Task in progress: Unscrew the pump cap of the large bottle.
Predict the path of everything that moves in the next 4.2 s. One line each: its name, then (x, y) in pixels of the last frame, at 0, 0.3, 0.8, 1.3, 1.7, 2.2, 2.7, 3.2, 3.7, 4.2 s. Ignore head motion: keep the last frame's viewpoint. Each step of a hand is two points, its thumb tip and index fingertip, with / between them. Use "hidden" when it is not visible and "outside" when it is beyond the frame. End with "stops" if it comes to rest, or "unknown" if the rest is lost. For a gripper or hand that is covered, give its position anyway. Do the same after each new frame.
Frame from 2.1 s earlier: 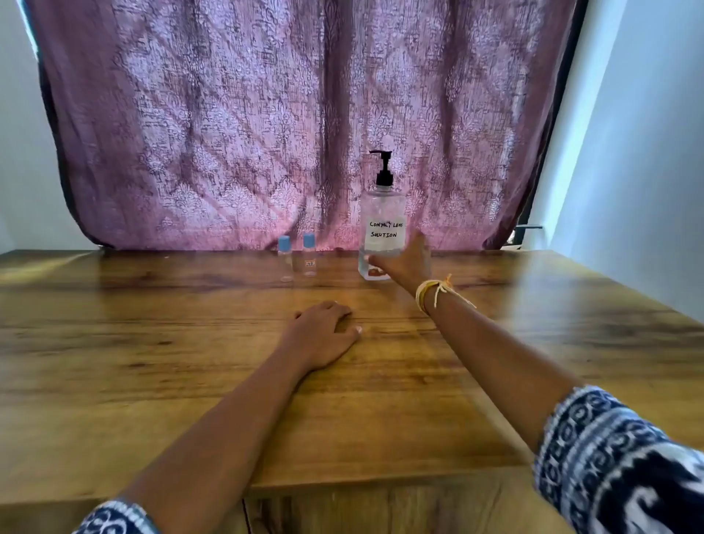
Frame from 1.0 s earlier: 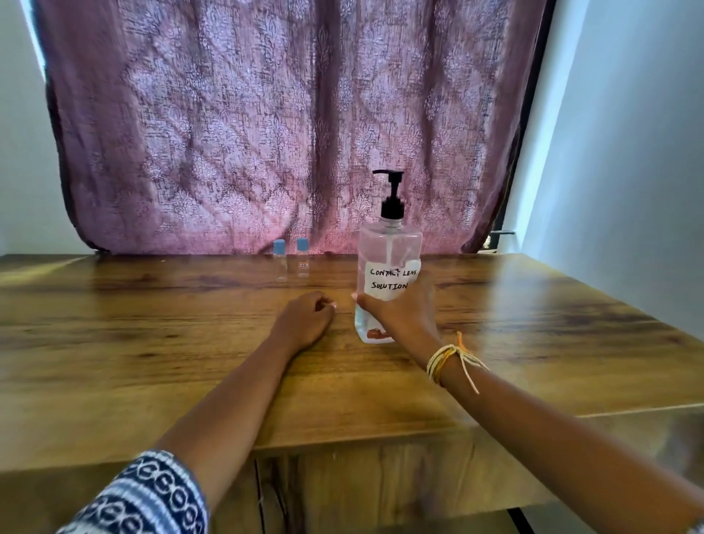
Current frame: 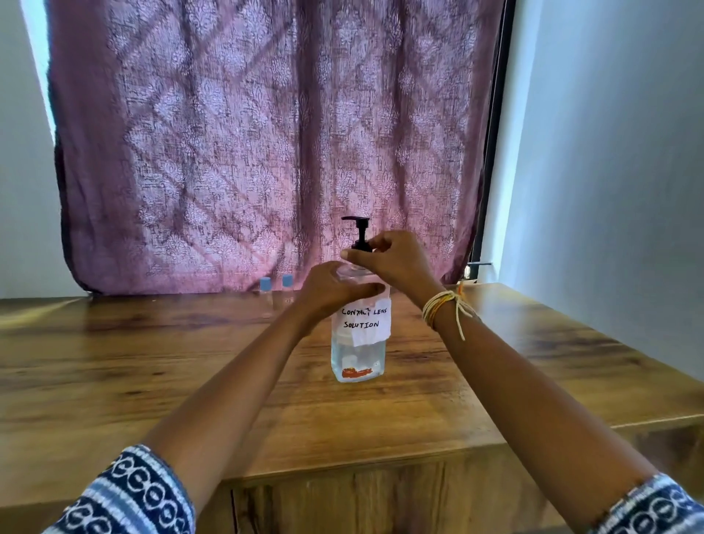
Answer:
large clear labeled bottle: (360, 325) (341, 337) (332, 340) stops
black pump cap with tube: (362, 243) (340, 248) (329, 253) (331, 250) stops
left hand: (376, 285)/(366, 276) (357, 296)/(353, 274) (345, 304)/(347, 281) (346, 296)/(347, 277) (346, 292)/(345, 279) stops
right hand: (343, 253)/(364, 262) (325, 256)/(350, 271) (324, 261)/(322, 263) (316, 262)/(324, 245) (320, 262)/(323, 245) (314, 262)/(331, 236) (309, 257)/(330, 231) (311, 260)/(330, 239) (312, 257)/(332, 236) (318, 260)/(331, 233)

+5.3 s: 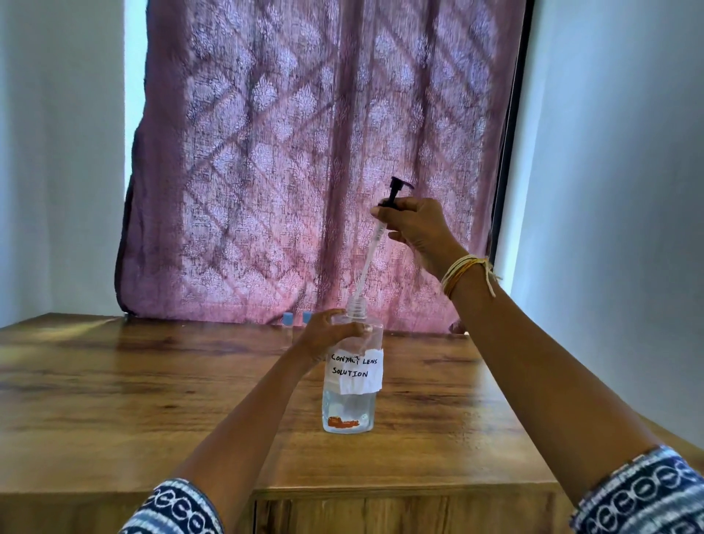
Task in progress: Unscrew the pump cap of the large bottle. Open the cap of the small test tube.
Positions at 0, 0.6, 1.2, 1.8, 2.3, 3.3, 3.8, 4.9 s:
large clear labeled bottle: (351, 373) (352, 375) (353, 375) (360, 370) (439, 357) (462, 357) stops
black pump cap with tube: (388, 204) (446, 180) (436, 304) (463, 367) (514, 389) (519, 405) hidden (510, 405)
left hand: (367, 333)/(361, 325) (372, 332)/(361, 323) (377, 336)/(355, 316) (359, 389)/(357, 362) (447, 374)/(436, 357) (459, 392)/(427, 354) (415, 367)/(396, 350) (290, 345)/(285, 340)
right hand: (373, 211)/(376, 209) (425, 179)/(434, 179) (427, 293)/(432, 293) (455, 360)/(449, 363) (516, 403)/(501, 384) (520, 399)/(530, 375) (497, 372)/(486, 361) (304, 343)/(316, 331)

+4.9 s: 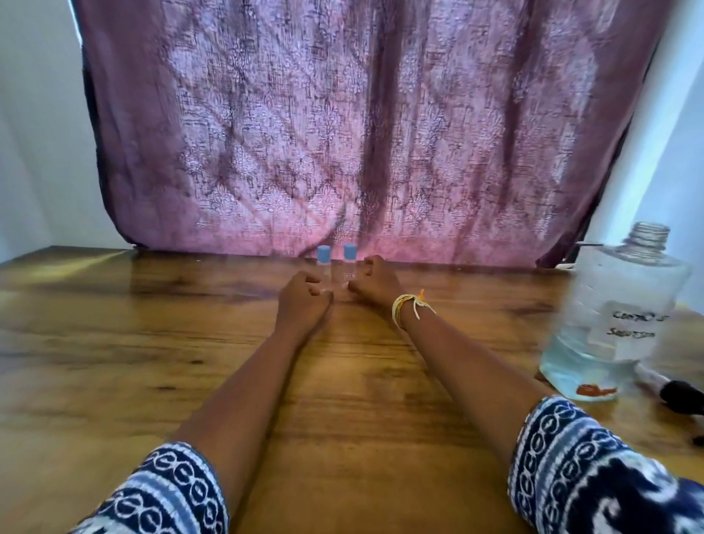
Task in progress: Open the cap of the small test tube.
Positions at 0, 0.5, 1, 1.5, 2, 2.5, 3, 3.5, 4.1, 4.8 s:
small clear test tube: (350, 273) (354, 289) (378, 344) (388, 355) (389, 353) (396, 359) stops
small blue cap: (350, 252) (354, 263) (383, 308) (392, 320) (396, 320) (405, 325) stops
left hand: (330, 290)/(321, 282) (330, 295)/(331, 294) (348, 318)/(357, 314) (388, 345)/(384, 322) (395, 354)/(390, 333) (404, 359)/(395, 344) (404, 358)/(402, 343) (407, 363)/(398, 345) (410, 364)/(403, 350) (412, 365)/(405, 352)
right hand: (347, 285)/(361, 269) (348, 296)/(357, 283) (371, 351)/(380, 317) (384, 367)/(383, 341) (386, 327)/(394, 309) (385, 330)/(400, 315) (398, 331)/(392, 308) (405, 331)/(401, 297) (406, 334)/(400, 295) (406, 326)/(403, 306)

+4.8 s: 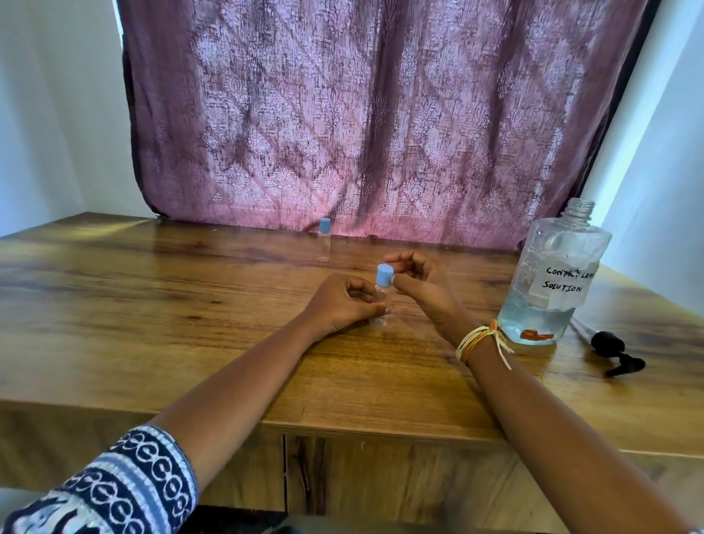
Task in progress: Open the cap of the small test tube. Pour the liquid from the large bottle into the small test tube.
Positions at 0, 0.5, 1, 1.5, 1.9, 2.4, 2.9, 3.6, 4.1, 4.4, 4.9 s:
large clear labeled bottle: (554, 280) (554, 280) (554, 280) (554, 280) (554, 280) (554, 280) (535, 284) (475, 269) stops
small clear test tube: (380, 306) (380, 306) (380, 301) (382, 300) (392, 310) (412, 320) stops
small blue cap: (384, 275) (388, 269) (404, 267) (404, 281) stops
left hand: (389, 310)/(384, 299) (389, 310)/(386, 298) (390, 313)/(383, 299) (391, 312)/(385, 299) (405, 319)/(397, 303) (420, 330)/(415, 312) (421, 332)/(416, 314) (418, 310)/(421, 298) (417, 303)/(423, 294) stops
right hand: (387, 279)/(384, 262) (381, 274)/(386, 260) (398, 271)/(399, 267) (398, 301)/(406, 290) (440, 307)/(445, 290) (566, 254)/(608, 240) (524, 249)/(542, 234) (440, 291)/(460, 244) (441, 293)/(456, 251) (439, 290)/(451, 253) (437, 289)/(448, 252)

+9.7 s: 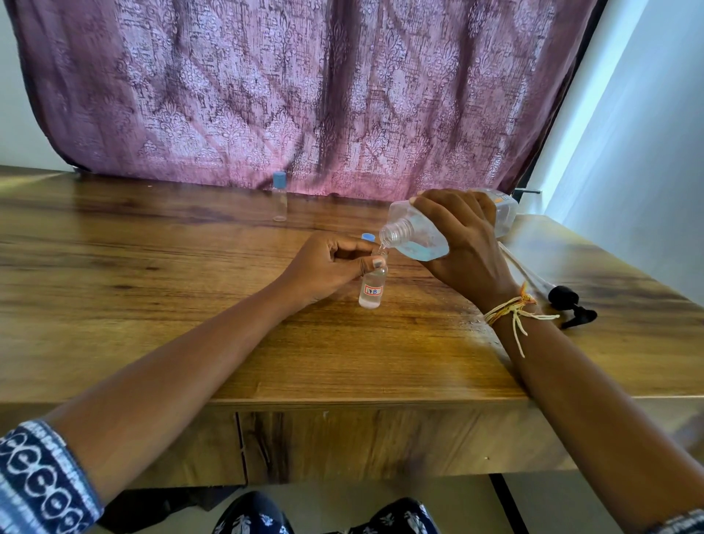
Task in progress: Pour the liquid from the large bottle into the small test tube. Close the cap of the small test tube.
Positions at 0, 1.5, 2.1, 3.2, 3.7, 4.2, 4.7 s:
large clear labeled bottle: (447, 224) (432, 229) (454, 199) stops
small clear test tube: (373, 284) (373, 282) (373, 282) (357, 270) (350, 265) stops
small blue cap: (367, 238) (367, 238) (367, 238) (367, 238) (363, 245) (377, 216) (354, 235)
left hand: (380, 261)/(388, 249) (387, 282)/(385, 256) (379, 286)/(375, 257) (367, 270)/(363, 249) (364, 267)/(354, 245) (359, 259)/(351, 246) (362, 261)/(359, 249)
right hand: (407, 239)/(417, 204) (393, 245)/(410, 202) (439, 177)/(464, 146) (442, 218)/(446, 207) (366, 256)/(354, 240) (374, 223)/(373, 206) (360, 242)/(353, 217)

